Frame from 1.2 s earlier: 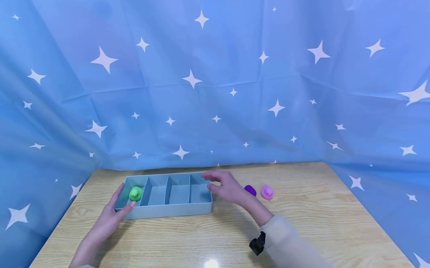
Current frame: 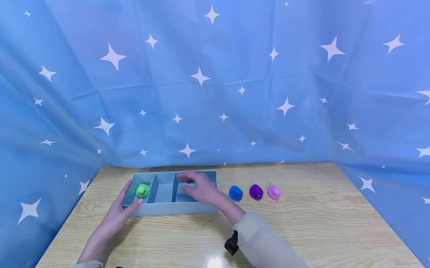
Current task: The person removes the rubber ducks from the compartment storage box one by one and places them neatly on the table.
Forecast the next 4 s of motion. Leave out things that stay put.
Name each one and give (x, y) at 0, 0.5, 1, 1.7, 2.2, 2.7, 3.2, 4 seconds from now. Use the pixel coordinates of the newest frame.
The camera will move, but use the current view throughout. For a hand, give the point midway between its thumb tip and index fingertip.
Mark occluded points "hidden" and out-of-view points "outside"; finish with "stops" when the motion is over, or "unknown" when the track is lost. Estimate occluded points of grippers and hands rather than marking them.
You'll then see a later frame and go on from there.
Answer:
right hand: (184, 182) (168, 184) (154, 187) (145, 188) (143, 186) (142, 186) (142, 189) (143, 193)

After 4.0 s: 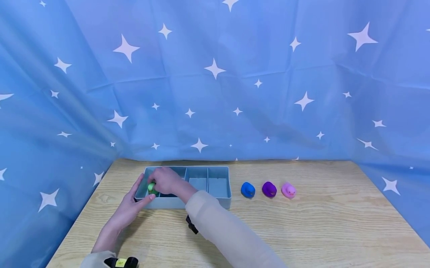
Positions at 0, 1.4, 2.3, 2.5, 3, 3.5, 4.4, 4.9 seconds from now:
green rubber duck: (152, 188) (149, 189) (165, 181) (176, 181) (204, 181) (236, 179) (262, 180) (277, 182)
right hand: (155, 187) (151, 188) (171, 179) (182, 179) (210, 180) (244, 179) (271, 180) (286, 182)

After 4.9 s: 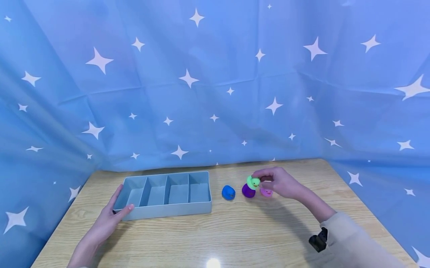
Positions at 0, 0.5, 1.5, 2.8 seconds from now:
green rubber duck: (253, 182) (272, 182) (286, 190) (285, 188)
right hand: (261, 181) (280, 182) (293, 189) (290, 186)

